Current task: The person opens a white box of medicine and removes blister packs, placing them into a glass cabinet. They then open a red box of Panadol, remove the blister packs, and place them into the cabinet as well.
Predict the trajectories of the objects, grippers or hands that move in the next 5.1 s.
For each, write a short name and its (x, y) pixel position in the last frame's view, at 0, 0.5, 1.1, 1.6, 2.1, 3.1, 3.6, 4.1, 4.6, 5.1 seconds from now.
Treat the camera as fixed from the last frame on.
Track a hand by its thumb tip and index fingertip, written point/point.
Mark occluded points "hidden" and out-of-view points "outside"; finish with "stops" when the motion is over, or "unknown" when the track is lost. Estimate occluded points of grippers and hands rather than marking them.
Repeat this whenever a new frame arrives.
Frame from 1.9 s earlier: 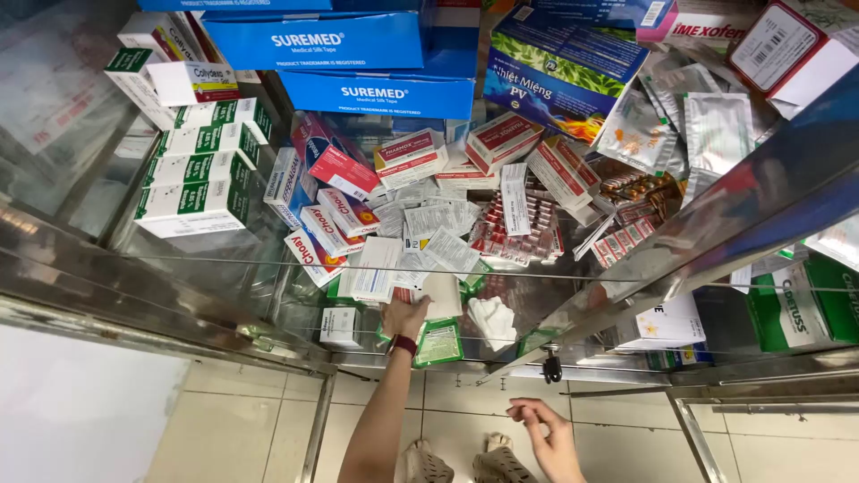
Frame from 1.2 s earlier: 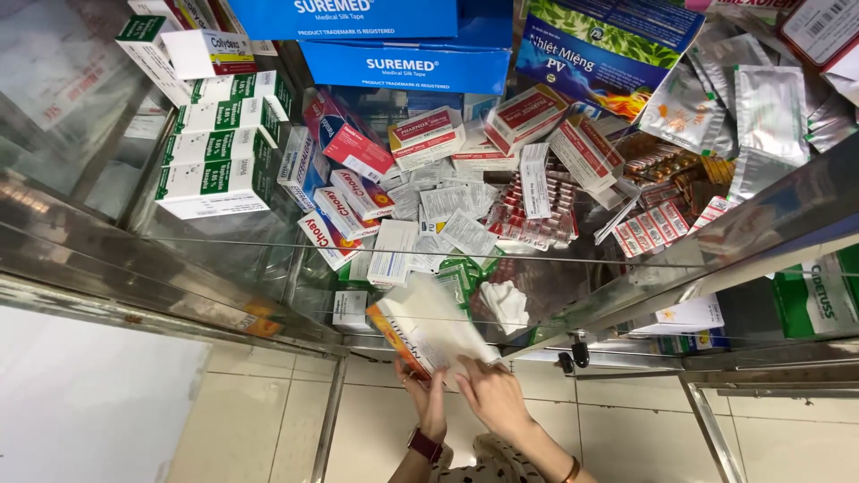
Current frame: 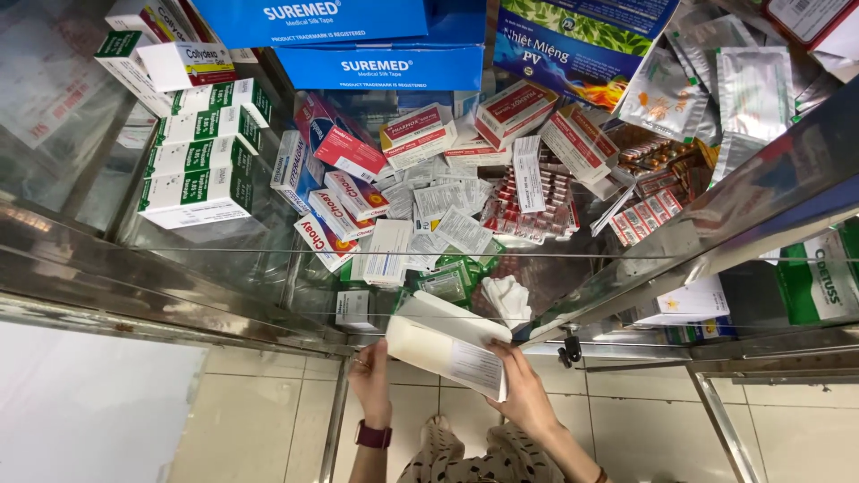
white and orange Fuzion carton: (450, 345) (454, 344) (456, 354) (456, 354) (462, 356) (450, 353) (448, 354) (452, 355) (451, 363) (455, 349)
small white medicine box: (388, 251) (388, 251) (367, 257) (306, 245) (303, 262) stops
white and yellow sachet: hidden hidden hidden (406, 247) (407, 261) (479, 381) stops
white and yellow sachet: (463, 232) (463, 232) (463, 232) (463, 232) (463, 232) (463, 232) (463, 232) (473, 239) (477, 287) (441, 368)
left hand: (381, 350)/(380, 346) (371, 356)/(362, 331) (388, 287)/(361, 268) (343, 257)/(311, 246) (443, 284)/(424, 267) (465, 361)/(462, 366) (464, 371)/(454, 384) (496, 254)/(458, 220) (488, 329)/(487, 289) (429, 343)/(432, 333)
right hand: (487, 397)/(491, 343) (487, 398)/(502, 345) (488, 408)/(499, 350) (489, 414)/(498, 350) (486, 411)/(494, 347) (490, 414)/(494, 354) (493, 416)/(494, 359) (483, 407)/(493, 351) stops

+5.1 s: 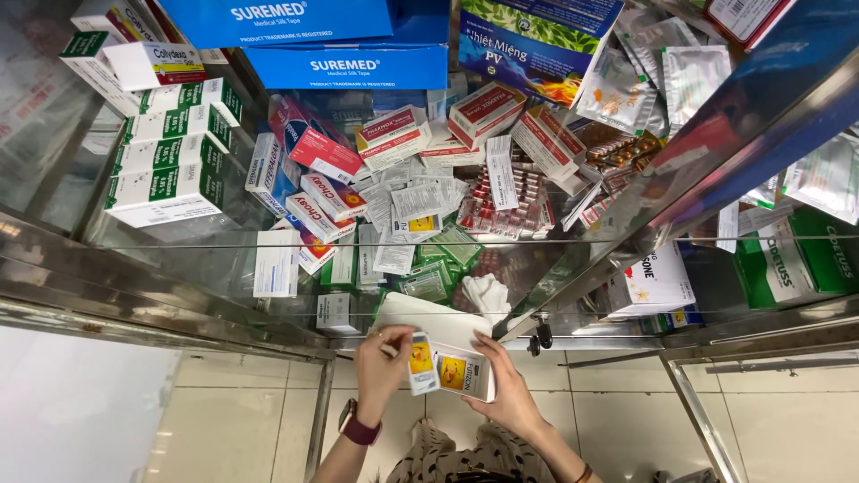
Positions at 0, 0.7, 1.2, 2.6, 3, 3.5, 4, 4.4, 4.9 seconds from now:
white and orange Fuzion carton: (435, 343) (427, 342) (421, 349) (419, 349) (431, 354) (428, 352) (426, 360) (429, 354) (415, 340)
white and yellow sachet: (421, 362) (443, 368) (456, 372) hidden hidden hidden hidden hidden hidden
white and yellow sachet: (395, 254) (395, 254) (395, 254) (452, 374) (451, 375) (458, 380) (447, 381) (440, 375) (451, 370)
white and yellow sachet: hidden hidden hidden hidden (406, 200) (412, 195) (453, 269) (413, 322) (427, 365)
left hand: (408, 338)/(412, 328) (419, 373)/(420, 367) (438, 376)/(446, 368) (440, 366)/(439, 370) (427, 305)/(418, 311) (423, 212)/(428, 199) (440, 272)/(442, 251) (408, 335)/(413, 291) (405, 366)/(406, 357)

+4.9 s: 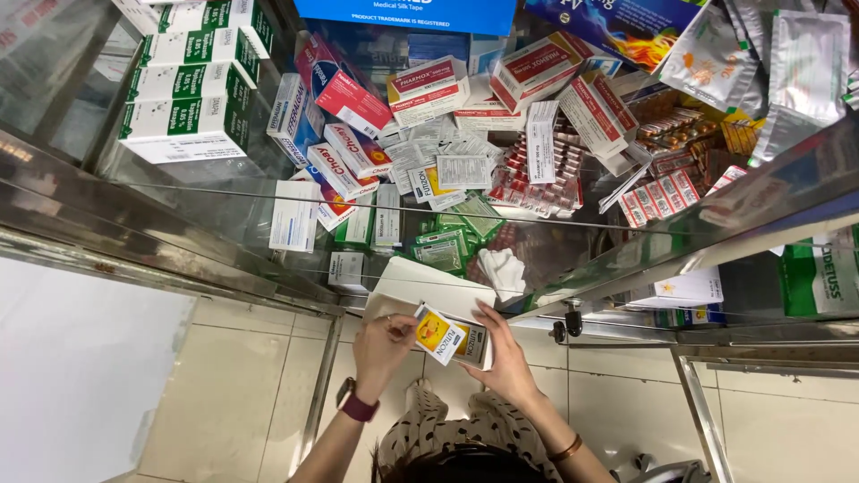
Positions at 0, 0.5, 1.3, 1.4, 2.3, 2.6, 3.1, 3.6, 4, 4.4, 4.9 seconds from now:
white and yellow sachet: (438, 334) (455, 344) (458, 341) (455, 340) (460, 340) (458, 337) (463, 338) hidden hidden hidden hidden
white and yellow sachet: (463, 172) (463, 172) (463, 172) (463, 172) (427, 239) (414, 323) (431, 332) (460, 337) stops
white and yellow sachet: (432, 184) (432, 184) (432, 184) (432, 184) (432, 184) (432, 184) (432, 184) (432, 184) (432, 184) (446, 175) (432, 319)
left hand: (415, 333)/(417, 324) (431, 333)/(437, 328) (456, 342)/(434, 356) (449, 299)/(445, 294) (426, 235)/(416, 202) (408, 311)/(407, 303) (414, 327)/(413, 319) (437, 341)/(443, 340) (434, 203)/(426, 180) (443, 186)/(446, 147) (417, 314)/(422, 302)

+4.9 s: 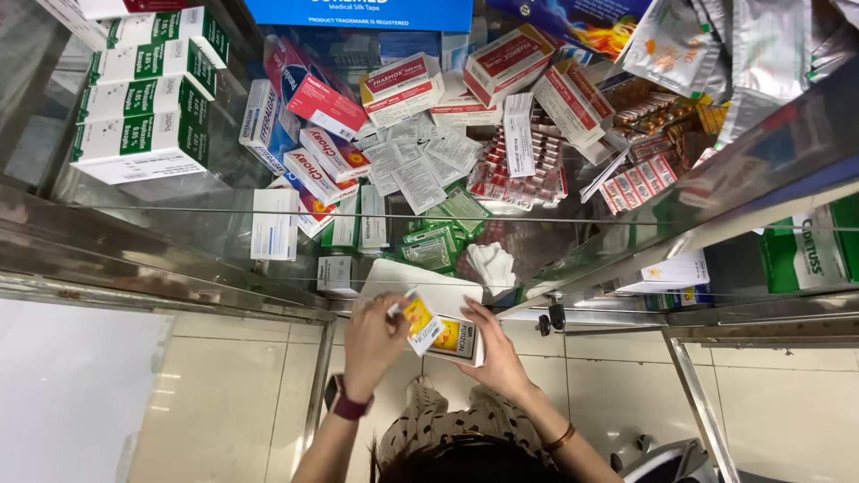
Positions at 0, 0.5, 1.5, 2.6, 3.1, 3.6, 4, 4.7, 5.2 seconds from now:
white and orange Fuzion carton: (424, 309) (416, 313) (434, 324) (418, 313) (426, 325) (436, 315) (426, 307) (426, 312) (432, 322)
white and yellow sachet: (419, 322) (451, 340) (449, 339) hidden hidden hidden hidden hidden hidden
white and yellow sachet: (420, 185) (420, 185) (432, 248) (451, 338) stops
white and yellow sachet: (385, 169) (385, 169) (385, 169) (385, 169) (385, 169) (421, 271) (381, 317) (402, 322) (400, 328)
left hand: (407, 317)/(410, 305) (432, 335)/(432, 340) (439, 301)/(432, 261) (438, 335)/(430, 340) (427, 223)/(403, 203) (416, 302)/(421, 275) (373, 313)/(366, 304) (385, 331)/(386, 332) (427, 240)/(419, 226)

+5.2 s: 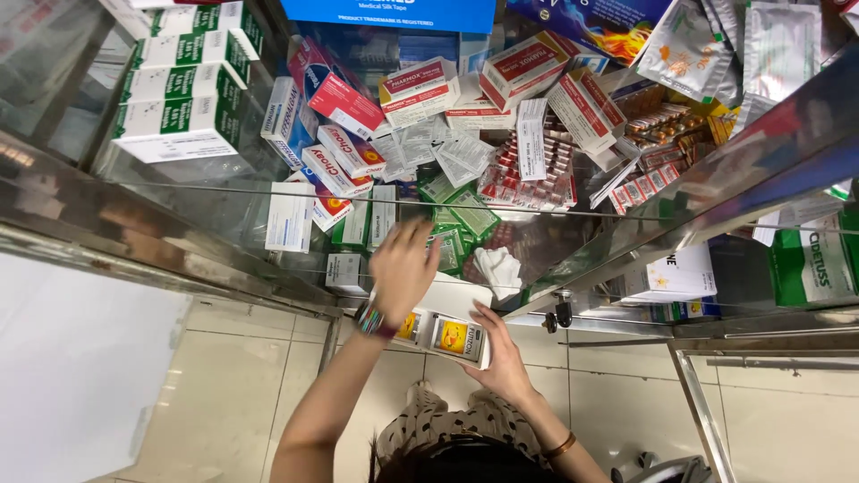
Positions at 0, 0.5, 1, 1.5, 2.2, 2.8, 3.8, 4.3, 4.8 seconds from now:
white and yellow sachet: (458, 161) (451, 171) (408, 308) (404, 334) (404, 331) hidden hidden hidden hidden
white and yellow sachet: (468, 156) (472, 178) (450, 213) (450, 213) (451, 227) (405, 330) (405, 327) (412, 325) (407, 330)
white and yellow sachet: hidden hidden hidden hidden hidden hidden hidden (424, 157) (410, 232)
left hand: (436, 239)/(428, 226) (457, 187)/(457, 175) (403, 300)/(415, 287) (388, 329)/(393, 326) (461, 303)/(448, 231) (384, 332)/(399, 319) (443, 145)/(439, 126) (431, 180)/(428, 174) (411, 245)/(409, 228)

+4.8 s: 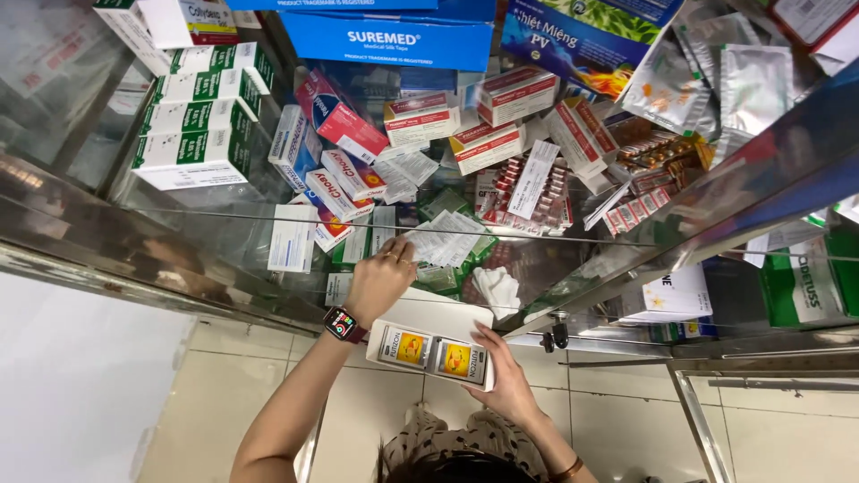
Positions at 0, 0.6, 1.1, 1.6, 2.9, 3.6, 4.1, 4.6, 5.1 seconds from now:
white and yellow sachet: (409, 250) (401, 336) (445, 355) (459, 356) hidden hidden hidden hidden hidden
white and yellow sachet: (435, 241) (435, 241) (435, 241) (435, 241) (456, 359) stops
white and yellow sachet: (450, 240) (450, 240) (450, 240) (450, 240) (450, 240) (435, 261) (409, 319) (403, 337) (409, 348)
left hand: (410, 262)/(408, 246) (393, 330)/(396, 316) (427, 352)/(431, 349) (443, 328)/(440, 330) (438, 348)/(445, 344) (436, 272)/(431, 259) (399, 314)/(395, 299) (382, 328)/(395, 312) (419, 363)/(420, 367)

